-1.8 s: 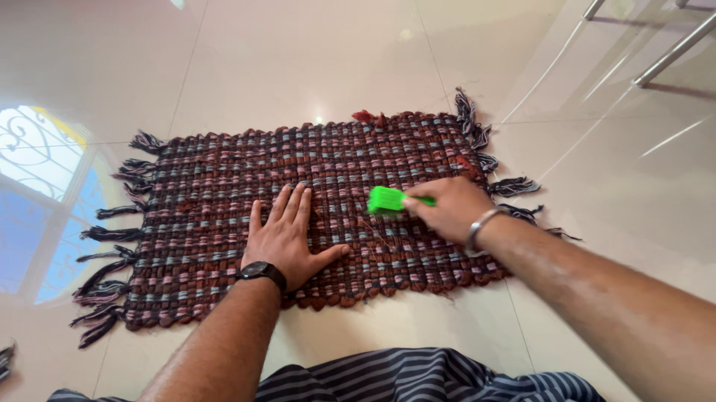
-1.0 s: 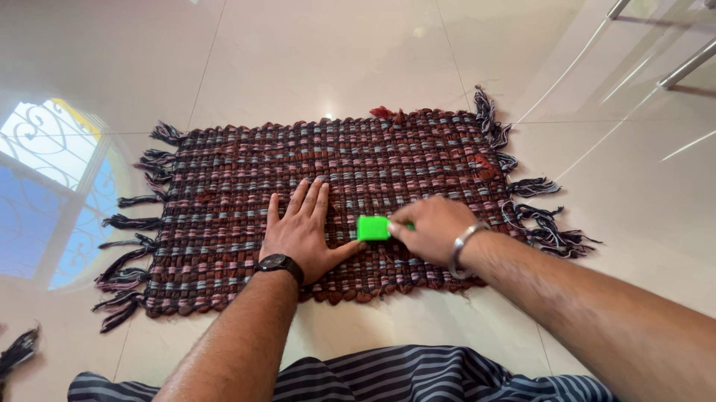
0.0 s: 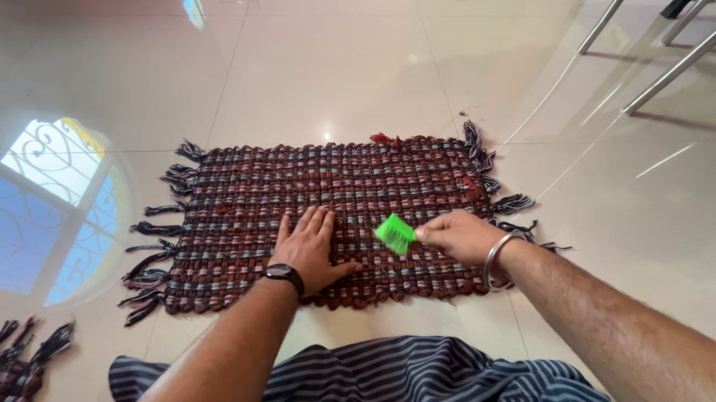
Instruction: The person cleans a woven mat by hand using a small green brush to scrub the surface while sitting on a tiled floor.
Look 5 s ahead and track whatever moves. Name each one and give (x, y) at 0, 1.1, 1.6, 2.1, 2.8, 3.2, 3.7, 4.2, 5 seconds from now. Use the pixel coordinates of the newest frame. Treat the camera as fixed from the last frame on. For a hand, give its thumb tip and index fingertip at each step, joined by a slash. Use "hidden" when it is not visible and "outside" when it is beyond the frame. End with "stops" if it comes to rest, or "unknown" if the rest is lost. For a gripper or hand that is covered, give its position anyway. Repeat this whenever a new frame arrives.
small green scrub brush: (411, 236) (386, 233) (381, 239) (384, 243) (386, 241) (388, 245) (379, 241) (368, 237) (375, 245)
left hand: (360, 268)/(329, 210) (373, 216)/(381, 218) (390, 224)/(388, 211) (383, 222)/(385, 214) (373, 218)/(385, 212) (376, 219)/(389, 214) (363, 212)/(378, 207) (349, 210)/(367, 204) (355, 210)/(383, 211)
right hand: (416, 240)/(413, 244) (392, 219)/(375, 244) (387, 215)/(387, 210) (401, 212)/(395, 211) (409, 208)/(400, 206) (411, 208)/(406, 203) (418, 205)/(417, 200) (432, 200)/(427, 198) (593, 220)/(596, 219)

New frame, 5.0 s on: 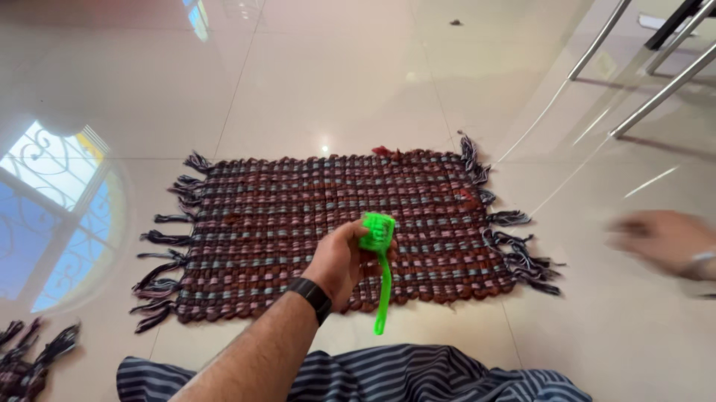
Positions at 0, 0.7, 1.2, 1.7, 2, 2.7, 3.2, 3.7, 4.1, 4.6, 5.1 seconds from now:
small green scrub brush: (383, 258) (384, 256) (377, 252) (374, 256) (389, 253) (408, 248) (396, 238) (398, 245) (372, 259) (396, 239) (432, 225)
left hand: (363, 225)/(389, 226) (391, 235)/(387, 222) (379, 229)/(378, 217) (375, 232)/(376, 221) (393, 230)/(388, 217) (403, 229)/(394, 217) (370, 232)/(371, 222) (363, 276)/(340, 237) stops
right hand: (584, 235)/(587, 234) (414, 233)/(411, 236) (417, 227)/(413, 233) (431, 219)/(430, 229) (445, 216)/(443, 226) (682, 242)/(680, 241) (413, 255)/(401, 251) (406, 261)/(393, 238) (389, 265)/(383, 235) (405, 251)/(398, 229) (430, 237)/(426, 219)

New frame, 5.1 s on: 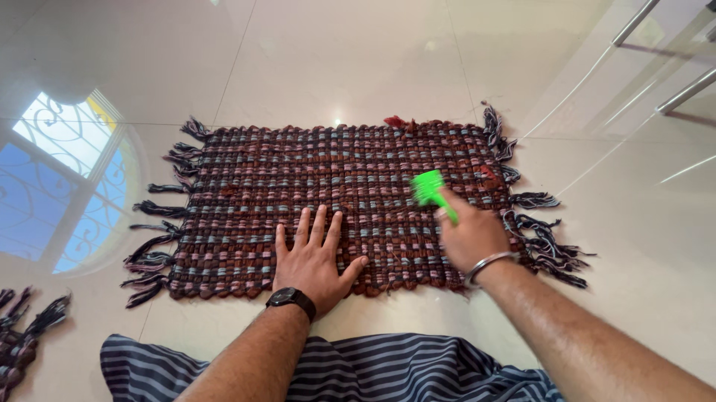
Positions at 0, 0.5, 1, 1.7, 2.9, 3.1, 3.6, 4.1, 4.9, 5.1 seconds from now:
small green scrub brush: (440, 201) (469, 195) (386, 225) (392, 216) (404, 207) (422, 197) (429, 198) (426, 196) (411, 196) (375, 228)
right hand: (436, 214)/(433, 193) (473, 212)/(471, 199) (399, 246)/(390, 223) (406, 234)/(407, 238) (417, 221)/(426, 234) (432, 213)/(442, 229) (435, 214)/(442, 229) (431, 216)/(436, 228) (423, 212)/(427, 227) (396, 232)/(404, 243)

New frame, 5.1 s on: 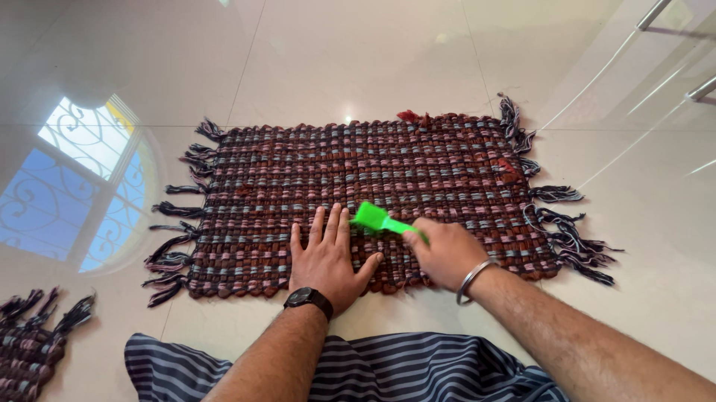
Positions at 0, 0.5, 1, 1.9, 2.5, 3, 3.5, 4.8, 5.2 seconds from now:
small green scrub brush: (390, 224) (399, 221) (471, 179) (380, 228) (386, 220) (404, 199) (371, 230) (371, 217) (367, 229)
left hand: (376, 255)/(342, 209) (377, 255)/(343, 210) (377, 256)/(343, 210) (377, 257)/(343, 212) (376, 256)/(342, 210) (374, 255)/(339, 207) (374, 256)/(369, 208) (373, 250)/(340, 196) (371, 251)/(355, 199)
right hand: (412, 229)/(420, 240) (422, 225)/(423, 237) (477, 190)/(481, 203) (411, 232)/(415, 238) (408, 234)/(410, 242) (425, 222)/(423, 228) (394, 248)/(386, 239) (404, 236)/(406, 247) (391, 254)/(396, 242)

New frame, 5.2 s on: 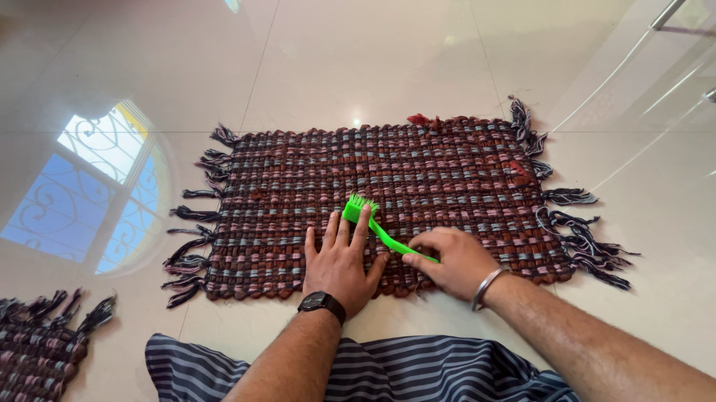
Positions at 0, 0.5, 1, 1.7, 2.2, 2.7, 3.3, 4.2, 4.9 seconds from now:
small green scrub brush: (380, 233) (381, 239) (381, 239) (381, 239) (376, 233) (500, 168) (484, 169) (404, 198) (374, 222)
left hand: (384, 255)/(367, 203) (385, 255)/(368, 205) (384, 256)/(368, 206) (385, 254)/(370, 205) (384, 257)/(367, 205) (384, 254)/(351, 212) stops
right hand: (403, 257)/(409, 246) (567, 169)/(559, 177) (606, 128)/(598, 134) (486, 163)/(487, 166) (395, 258)/(406, 263) (500, 189)/(501, 199) (499, 186)/(500, 201) (440, 220)/(437, 231) (410, 232)/(415, 245)

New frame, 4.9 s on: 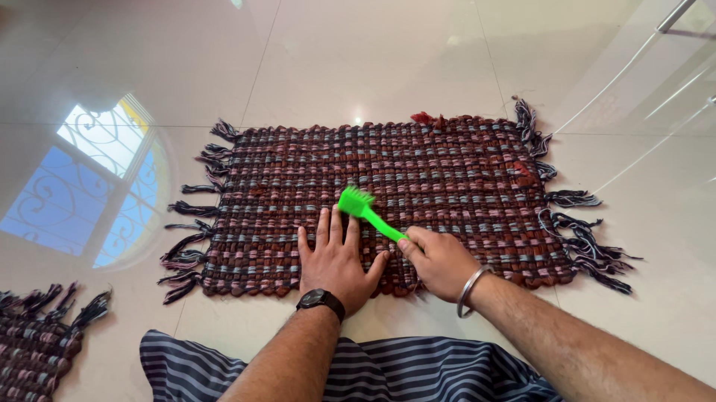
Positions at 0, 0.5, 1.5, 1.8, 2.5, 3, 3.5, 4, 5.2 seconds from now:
small green scrub brush: (375, 220) (433, 184) (483, 172) (387, 207) (374, 222) (447, 177) (491, 167) (415, 193) (393, 222)
right hand: (412, 232)/(415, 245) (451, 209)/(452, 221) (489, 194)/(490, 204) (424, 224)/(423, 234) (412, 234)/(417, 245) (459, 208)/(459, 218) (502, 191)/(503, 205) (447, 217)/(449, 228) (418, 242)/(405, 214)

